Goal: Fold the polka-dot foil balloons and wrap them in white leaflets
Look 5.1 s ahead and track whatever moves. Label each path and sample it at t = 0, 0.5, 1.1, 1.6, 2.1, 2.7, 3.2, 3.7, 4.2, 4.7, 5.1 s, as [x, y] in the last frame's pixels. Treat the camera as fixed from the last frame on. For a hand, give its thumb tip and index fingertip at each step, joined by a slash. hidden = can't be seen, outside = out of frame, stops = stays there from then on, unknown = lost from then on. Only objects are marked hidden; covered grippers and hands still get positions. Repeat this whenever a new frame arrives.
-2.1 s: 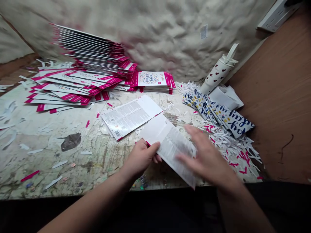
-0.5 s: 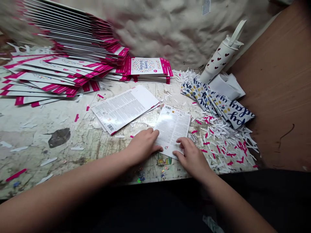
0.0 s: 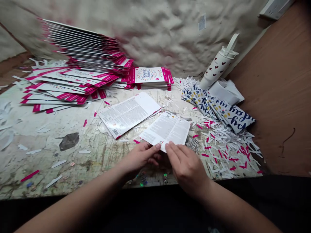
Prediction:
white leaflet sleeve with pink trim: [166, 131] [169, 131] [187, 120] [143, 85] [73, 28] stops
white leaflet sleeve with pink trim: [129, 113] [129, 113] [129, 113] [129, 113] [129, 113] [129, 113] [143, 161] [141, 166] [146, 163] [168, 136] [172, 156]
folded polka-dot foil balloon: hidden hidden hidden hidden [219, 110] [177, 140] [182, 131] [182, 145] [174, 142] hidden hidden
left hand: [164, 147]/[162, 153] [158, 142]/[160, 148] [157, 130]/[160, 88] unknown
right hand: [172, 155]/[165, 145] [165, 152]/[159, 141] [204, 111]/[201, 99] [185, 122]/[183, 119] [235, 121]/[235, 115] [190, 131]/[184, 129] [188, 127]/[188, 127] [186, 142]/[184, 141] [171, 136]/[174, 136] [183, 131]/[184, 118] [174, 132]/[169, 132]

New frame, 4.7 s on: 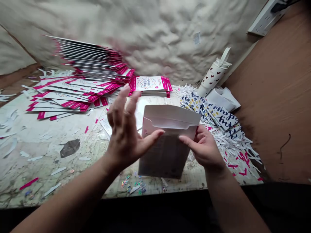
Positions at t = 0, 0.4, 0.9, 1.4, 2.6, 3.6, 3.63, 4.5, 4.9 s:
white leaflet sleeve with pink trim: [166, 142] [171, 163] [172, 167] [165, 156] [157, 141] [154, 134] [155, 134] [160, 129] [141, 88]
left hand: [158, 133]/[147, 104] [161, 147]/[158, 155] [162, 149]/[160, 157] [157, 146]/[156, 153] [147, 163]/[153, 159] [150, 146]/[152, 151] [150, 146]/[151, 149] [150, 145]/[150, 131] [122, 84]/[129, 83]
right hand: [181, 138]/[181, 125] [172, 138]/[168, 138] [167, 145]/[163, 146] [198, 131]/[198, 129] [171, 162]/[163, 157] [163, 156]/[157, 147] [162, 156]/[157, 147] [175, 149]/[179, 144] [186, 114]/[191, 98]

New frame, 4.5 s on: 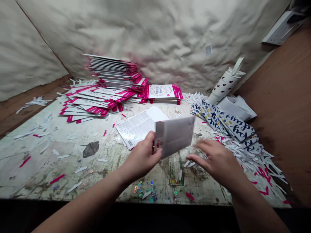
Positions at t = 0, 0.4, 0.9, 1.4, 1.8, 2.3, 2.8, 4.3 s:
white leaflet sleeve with pink trim: [174, 136] [158, 98] [113, 56] stops
white leaflet sleeve with pink trim: [139, 126] [139, 126] [139, 126] [145, 121] [153, 140] [147, 141] [149, 162] [160, 165]
folded polka-dot foil balloon: hidden hidden hidden [224, 121] [193, 129] [186, 146] [189, 137] hidden
left hand: [165, 151]/[165, 137] [145, 94]/[150, 93] [133, 64]/[125, 47] [147, 136]/[153, 129] [182, 148]/[181, 142] [160, 159]/[159, 144] [168, 152]/[171, 148] [171, 150]/[173, 148]
right hand: [190, 157]/[193, 152] [202, 123]/[206, 107] [196, 140]/[193, 137] [234, 132]/[232, 126] [198, 147]/[192, 132] [192, 145]/[190, 141] [193, 137]/[193, 133] [177, 141]/[177, 141]

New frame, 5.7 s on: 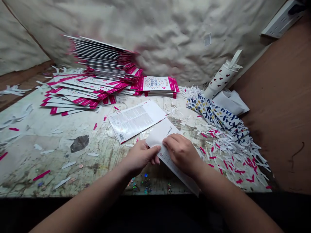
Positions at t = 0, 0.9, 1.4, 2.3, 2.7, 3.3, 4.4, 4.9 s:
white leaflet sleeve with pink trim: [173, 154] [174, 153] [174, 126] [159, 137] [158, 135] [163, 134] [145, 74] [116, 53]
left hand: [164, 147]/[160, 154] [166, 149]/[164, 156] [161, 129]/[159, 122] [155, 164]/[153, 163] [148, 149]/[150, 146] [151, 142]/[152, 145] [125, 71]/[133, 64] unknown
right hand: [167, 144]/[164, 146] [172, 147]/[170, 151] [188, 138]/[182, 125] [172, 161]/[170, 161] [167, 157]/[159, 150] [164, 155]/[160, 149] [202, 108]/[202, 97] [208, 123]/[205, 121]

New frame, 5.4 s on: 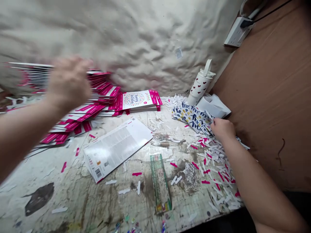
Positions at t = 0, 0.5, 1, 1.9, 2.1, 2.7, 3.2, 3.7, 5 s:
white leaflet sleeve with pink trim: [118, 148] [118, 148] [139, 193] [137, 208] [139, 207] [160, 152] [158, 173] [160, 191] [148, 159]
folded polka-dot foil balloon: [202, 123] [171, 177] [175, 153] [170, 166] [166, 165] [159, 156] hidden hidden [128, 174]
right hand: [211, 125]/[210, 125] [180, 170]/[174, 153] [179, 152]/[178, 147] [164, 156]/[168, 151] [161, 160]/[164, 153] [175, 170]/[173, 158] [175, 146]/[174, 149] [149, 180]/[149, 182] [172, 178]/[159, 175]

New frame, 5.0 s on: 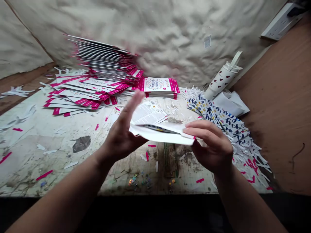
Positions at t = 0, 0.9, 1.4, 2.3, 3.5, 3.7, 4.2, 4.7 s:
white leaflet sleeve with pink trim: [164, 133] [162, 138] [165, 135] [189, 126] [104, 40] stops
bunch of white leaflet sleeves: [146, 115] [146, 115] [146, 115] hidden [137, 122] [142, 104] [144, 120] [143, 119]
left hand: [153, 136]/[144, 105] [149, 154]/[153, 152] [155, 148]/[154, 148] [161, 142]/[158, 104] [142, 112]/[139, 107] [133, 105]/[135, 100] [147, 141]/[146, 128] [136, 135]/[141, 134]
right hand: [190, 141]/[182, 133] [173, 162]/[163, 153] [162, 159]/[159, 150] [206, 128]/[203, 120] [173, 135]/[171, 132] [182, 133]/[180, 131] [218, 123]/[222, 117] [221, 128]/[222, 122]

